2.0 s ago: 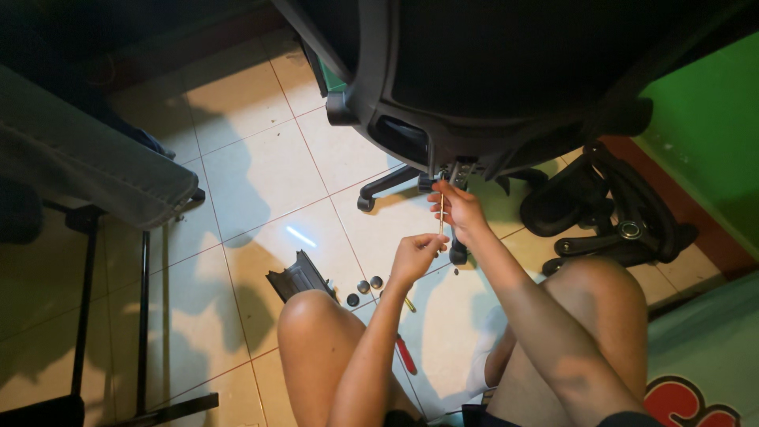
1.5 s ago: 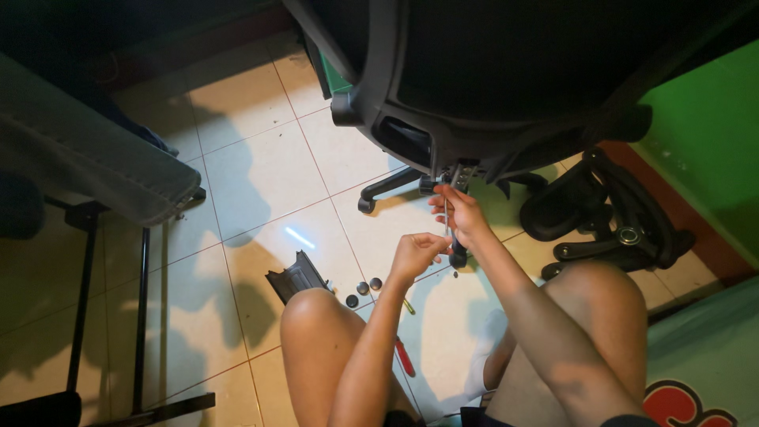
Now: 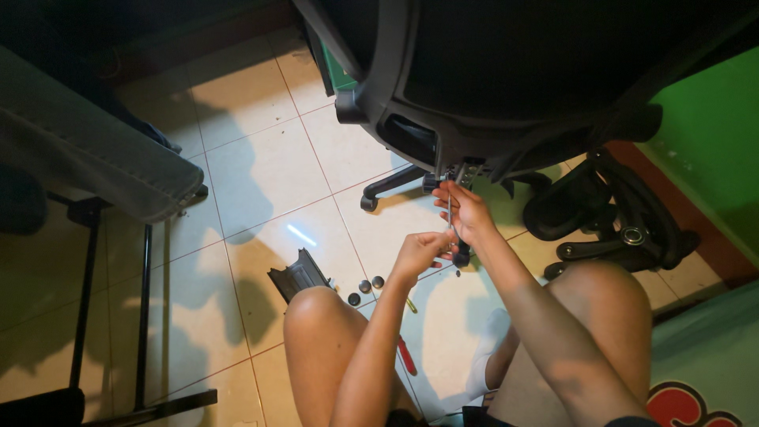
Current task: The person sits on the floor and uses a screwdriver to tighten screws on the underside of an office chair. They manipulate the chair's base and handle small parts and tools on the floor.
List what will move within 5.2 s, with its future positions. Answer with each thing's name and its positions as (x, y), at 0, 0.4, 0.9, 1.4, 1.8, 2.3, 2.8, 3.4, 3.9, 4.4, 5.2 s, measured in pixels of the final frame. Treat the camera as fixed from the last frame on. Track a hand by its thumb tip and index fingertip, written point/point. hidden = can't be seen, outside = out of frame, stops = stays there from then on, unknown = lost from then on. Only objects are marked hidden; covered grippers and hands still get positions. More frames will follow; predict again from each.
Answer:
left hand: (448, 232)/(454, 242) (448, 241)/(438, 237) (450, 237)/(445, 243) (449, 240)/(444, 245) (447, 240)/(443, 246) (446, 239)/(441, 244) (441, 238)/(434, 241) stops

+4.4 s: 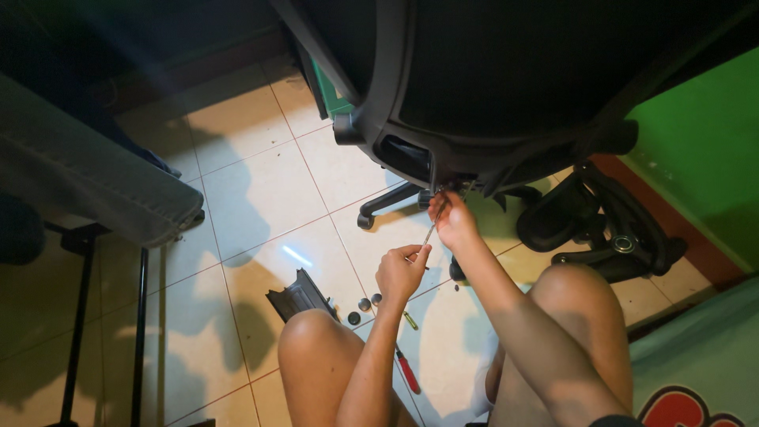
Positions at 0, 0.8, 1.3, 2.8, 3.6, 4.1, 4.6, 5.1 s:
metal L-shaped hex key: (431, 230) (431, 231) (432, 232) (426, 295) hidden hidden (432, 258) (480, 215)
small metal screw: hidden hidden hidden (376, 268) (408, 225) (408, 213) hidden hidden
left hand: (428, 248)/(422, 251) (427, 248)/(422, 251) (428, 248)/(422, 252) (299, 268)/(299, 263) (372, 233)/(361, 219) (361, 225)/(352, 212) (326, 184)/(326, 181) (447, 201)/(454, 200)
right hand: (448, 191)/(442, 194) (449, 193)/(443, 195) (445, 192)/(443, 195) (384, 272)/(382, 274) (402, 231)/(400, 231) (404, 222)/(407, 224) (454, 194)/(463, 224) (562, 189)/(541, 217)

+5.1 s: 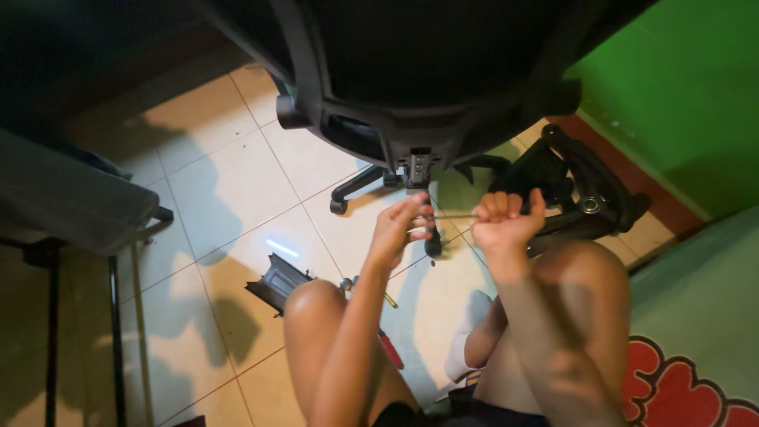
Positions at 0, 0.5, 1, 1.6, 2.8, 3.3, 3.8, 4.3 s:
metal L-shaped hex key: (454, 216) (465, 208) (459, 197) (460, 187) (456, 183) (455, 180) (461, 181) (462, 179)
left hand: (419, 203)/(427, 200) (430, 194)/(435, 192) (439, 179)/(443, 177) (437, 176)/(442, 176) (435, 177)/(443, 181) (435, 175)/(443, 178) stops
right hand: (539, 188)/(517, 217) (512, 180)/(498, 201) (470, 201)/(473, 195) (472, 193)/(476, 189) (466, 188)/(470, 187) (466, 186)/(472, 186) (472, 183)/(476, 178) (472, 179)/(478, 173)

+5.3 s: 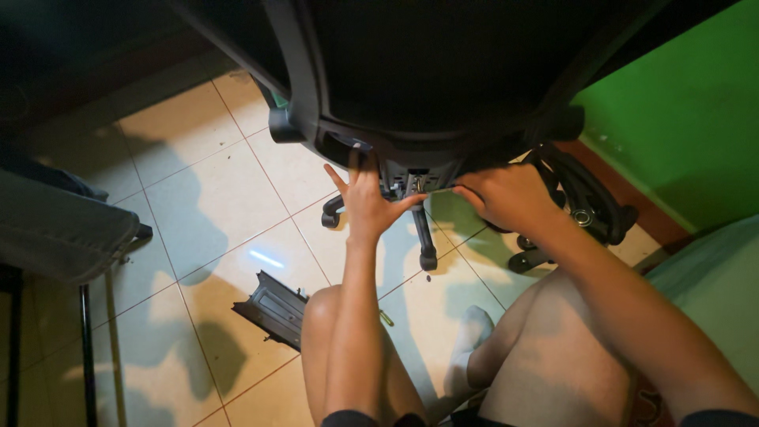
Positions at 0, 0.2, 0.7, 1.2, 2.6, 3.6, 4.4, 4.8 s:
left hand: (426, 196)/(372, 147) (426, 195)/(379, 152) (432, 197)/(379, 156) (432, 197)/(383, 161) (435, 194)/(389, 156) (439, 201)/(387, 162) (438, 198)/(386, 157) (435, 206)/(403, 164)
right hand: (457, 192)/(462, 185) (458, 193)/(464, 187) (460, 197)/(481, 191) (458, 193)/(488, 191) (508, 146)/(483, 173) (522, 143)/(500, 158) (455, 147)/(447, 162) (403, 173)/(413, 183)

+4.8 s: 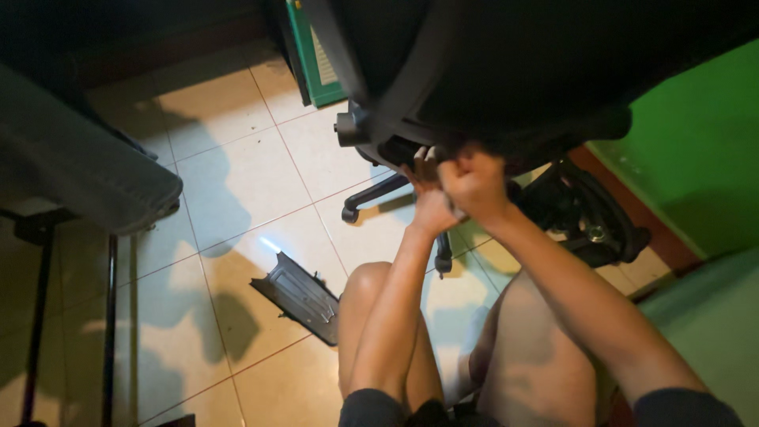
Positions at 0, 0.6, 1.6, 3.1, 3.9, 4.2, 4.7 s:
left hand: (471, 202)/(445, 158) (398, 194)/(408, 172) (464, 199)/(448, 197) (457, 189)/(453, 191) (443, 180)/(452, 185) (445, 179)/(452, 184) (441, 177)/(447, 181)
right hand: (451, 163)/(461, 173) (397, 167)/(408, 175) (402, 220)/(396, 220) (447, 211)/(448, 202) (505, 176)/(509, 171) (504, 185)/(504, 181) (498, 179)/(504, 176)

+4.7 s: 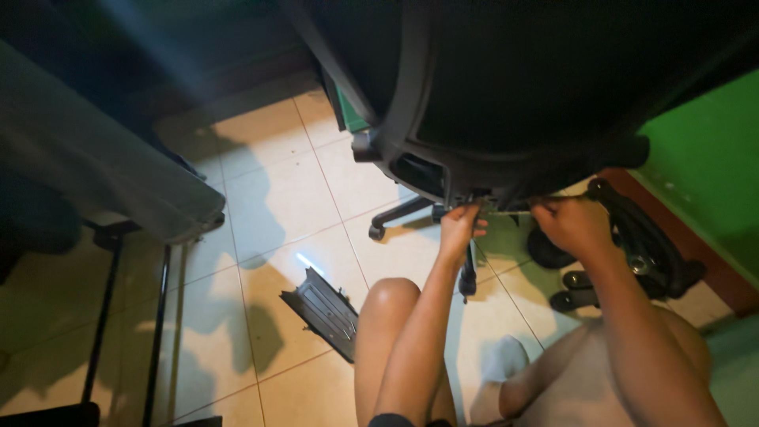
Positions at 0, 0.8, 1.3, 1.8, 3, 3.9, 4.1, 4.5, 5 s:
metal L-shaped hex key: (508, 212) (494, 211) (497, 208) (496, 209) (489, 211) (484, 208) (483, 209) (471, 205) (472, 209)
black office chair: (496, 119) (496, 119) (496, 119) (496, 119) (496, 119) (515, 127) (512, 127) (508, 124) (504, 139)
left hand: (478, 204)/(483, 208) (489, 211)/(492, 215) (489, 210)/(490, 215) (492, 212)/(496, 211) (498, 220)/(494, 214) (484, 217)/(451, 194) (468, 209)/(452, 185) (462, 211)/(439, 176) (476, 220)/(444, 173)
right hand: (536, 208)/(543, 205) (501, 227)/(502, 222) (497, 218)/(506, 222) (503, 219)/(502, 213) (507, 226)/(503, 220) (492, 225)/(484, 224) (488, 223)/(479, 226) (474, 220)/(467, 217) (476, 225)/(467, 220)

